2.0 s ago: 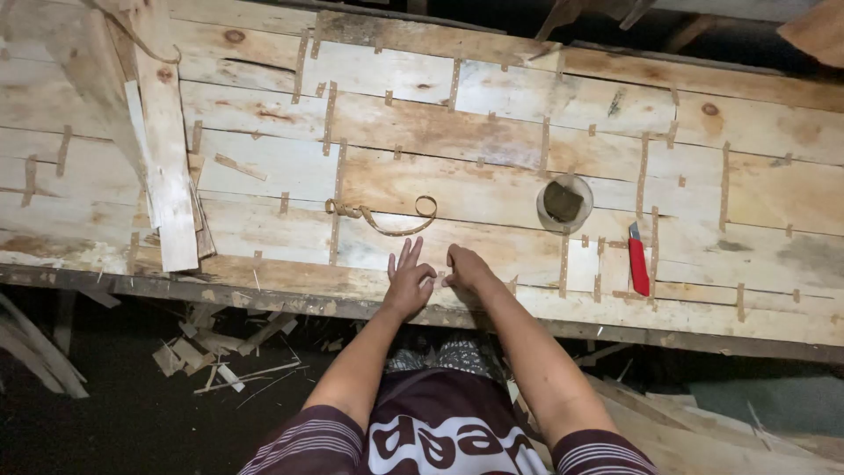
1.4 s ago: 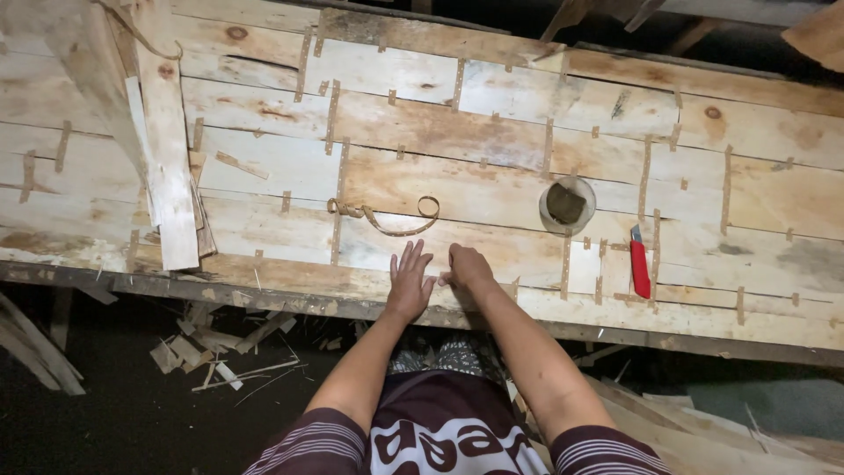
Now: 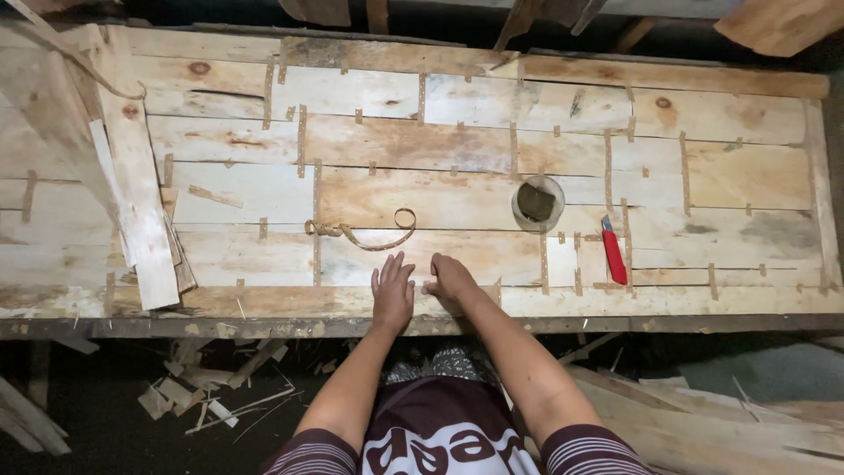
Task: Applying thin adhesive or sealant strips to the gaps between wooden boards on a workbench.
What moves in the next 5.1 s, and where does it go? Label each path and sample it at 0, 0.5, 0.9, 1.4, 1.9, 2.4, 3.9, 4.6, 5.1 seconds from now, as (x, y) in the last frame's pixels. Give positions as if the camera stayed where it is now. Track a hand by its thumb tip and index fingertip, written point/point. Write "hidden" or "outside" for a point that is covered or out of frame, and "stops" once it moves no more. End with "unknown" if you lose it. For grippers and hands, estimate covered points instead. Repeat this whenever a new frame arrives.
long curled brown tape strip: (359, 243) (359, 247) (354, 242) (394, 253) (422, 258) (420, 255) (402, 240) (409, 248) (409, 248)
short brown tape strip: hidden hidden hidden hidden hidden hidden (486, 263) (500, 251) (504, 246)
left hand: (412, 283)/(412, 267) (415, 266)/(414, 260) (407, 258)/(402, 237) (440, 262)/(441, 262) (470, 270)/(467, 263) (474, 269)/(472, 267) (467, 254)/(466, 239) (495, 259)/(500, 241) (501, 256)/(505, 247)
right hand: (423, 291)/(437, 273) (428, 271)/(433, 278) (424, 277)/(433, 280) (455, 264)/(459, 263) (484, 270)/(488, 248) (486, 268)/(484, 264) (501, 251)/(492, 256) (497, 254)/(499, 248) (508, 250)/(508, 246)

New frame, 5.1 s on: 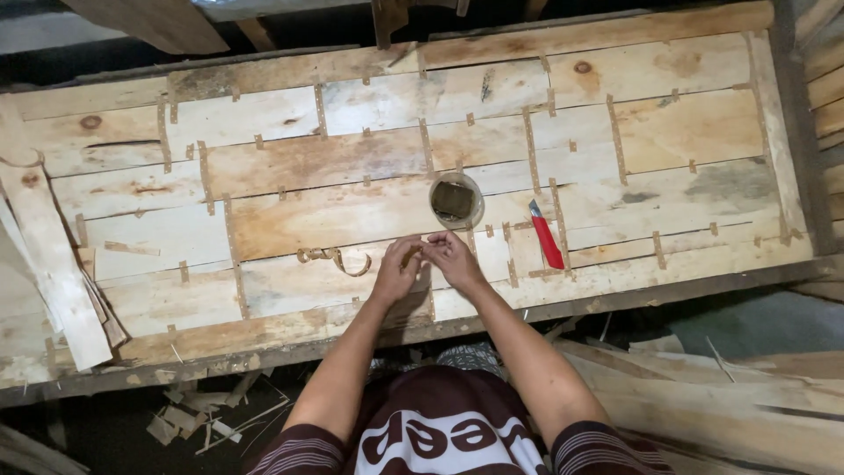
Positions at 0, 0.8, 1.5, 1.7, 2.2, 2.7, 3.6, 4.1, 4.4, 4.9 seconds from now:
red utility knife: (546, 237) (546, 237) (544, 226) (531, 218) (494, 183) stops
short brown tape strip: (422, 244) (436, 236) (471, 235) (476, 233) (456, 223) (463, 205) (459, 191) (459, 189) (457, 190) (452, 204)
left hand: (418, 255)/(422, 245) (435, 237)/(433, 232) (463, 233)/(462, 233) (465, 229)/(464, 226) (455, 217)/(454, 214) (454, 206)/(449, 204) (453, 199)/(445, 198) (449, 202)/(444, 198) (448, 202)/(444, 198) (448, 210)/(442, 201)
right hand: (426, 247)/(429, 242) (450, 232)/(450, 230) (537, 232)/(548, 218) (522, 221)/(534, 207) (502, 173)/(508, 167) (475, 212)/(492, 189) (460, 197)/(476, 181) stops

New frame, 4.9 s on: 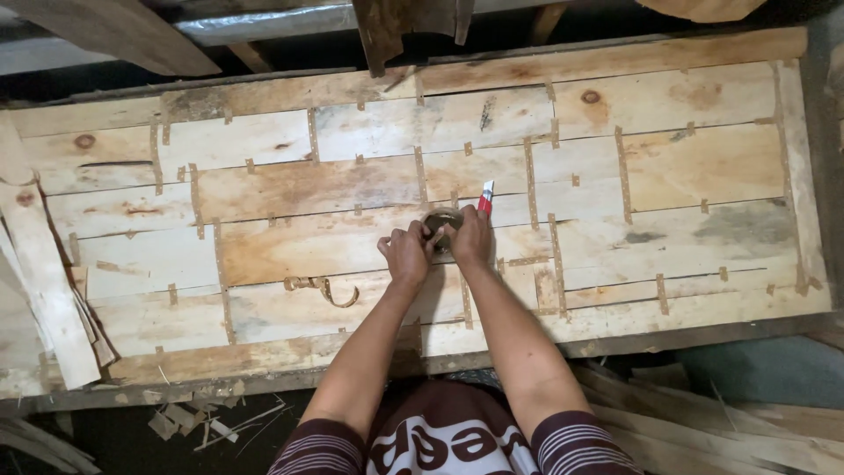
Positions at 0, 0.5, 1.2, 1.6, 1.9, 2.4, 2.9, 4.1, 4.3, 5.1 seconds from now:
short brown tape strip: (437, 235) (425, 245) (436, 276) (464, 290) (501, 302) (538, 304) (543, 305) (536, 297) stops
left hand: (431, 242)/(425, 232) (416, 248)/(413, 237) (421, 277)/(420, 270) (448, 296)/(446, 287) (485, 306)/(482, 304) (532, 306)/(528, 310) (534, 303)/(528, 308) (529, 296)/(528, 306) stops
right hand: (446, 230)/(463, 216) (454, 218)/(466, 210) (443, 274)/(448, 268) (477, 278)/(480, 274) (510, 286)/(514, 285) (536, 281)/(539, 278) (533, 277)/(536, 273) (526, 271)/(529, 266) (526, 271)/(530, 267) (525, 268)/(532, 256)

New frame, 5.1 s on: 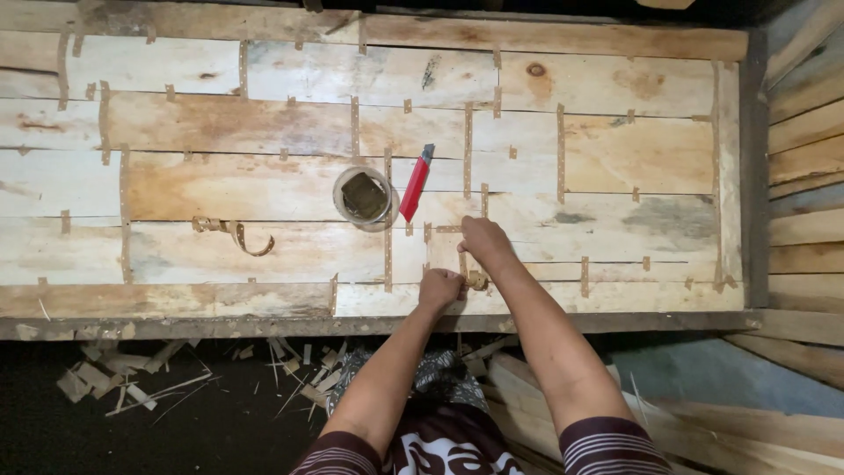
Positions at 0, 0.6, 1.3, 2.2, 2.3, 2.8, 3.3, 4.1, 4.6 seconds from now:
left hand: (463, 276)/(464, 285) (462, 275)/(464, 284) (467, 276)/(464, 288) (497, 288)/(486, 292) (498, 291)/(488, 293) (458, 282)/(455, 260) (455, 282)/(454, 260) (456, 285)/(454, 261) (454, 297)/(451, 291)
right hand: (462, 244)/(470, 232) (463, 248)/(469, 235) (465, 258)/(470, 236) (461, 257)/(467, 233) (462, 259)/(469, 234) (468, 263)/(476, 241) (466, 262)/(474, 240) (465, 251)/(476, 242) (461, 253)/(472, 248)

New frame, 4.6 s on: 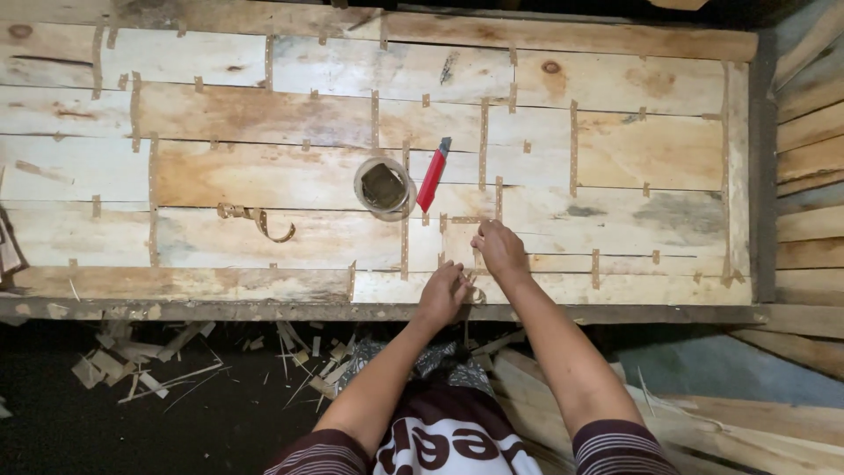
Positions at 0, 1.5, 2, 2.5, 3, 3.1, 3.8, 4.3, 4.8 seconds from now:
short brown tape strip: (473, 274) (434, 266) (401, 228) (376, 192) (381, 186) (381, 186) (373, 197) (370, 201) (368, 204)
left hand: (466, 285)/(462, 279) (418, 274)/(418, 274) (381, 235)/(384, 237) (360, 199)/(359, 198) (369, 190)/(368, 182) (369, 187)/(368, 180) (368, 206)/(356, 198) (359, 219)/(359, 211) (349, 223)/(353, 219)
right hand: (472, 242)/(483, 238) (444, 261)/(448, 260) (414, 217)/(432, 210) (386, 187)/(433, 167) (379, 194)/(408, 175) (379, 194)/(407, 176) (376, 183)/(409, 183) (374, 184)/(409, 181) (386, 177)/(408, 180)

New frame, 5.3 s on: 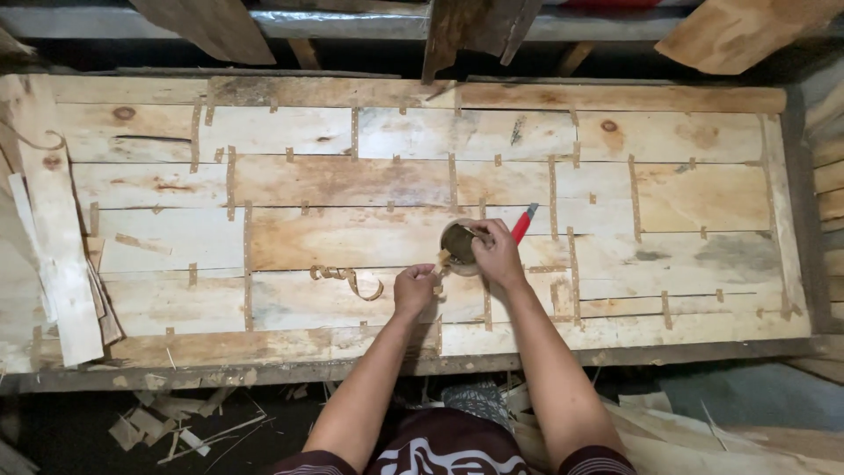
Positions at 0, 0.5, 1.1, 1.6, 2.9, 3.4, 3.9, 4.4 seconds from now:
short brown tape strip: (444, 261) (436, 278) (467, 291) (493, 292) (506, 319) stops
left hand: (436, 274)/(436, 268) (434, 280)/(429, 275) (447, 299)/(447, 293) (470, 304)/(467, 298) (481, 318)/(475, 320) stops
right hand: (480, 238)/(476, 224) (438, 286)/(442, 257) (480, 281)/(494, 272) (513, 290)/(515, 284) (528, 316)/(533, 312) stops

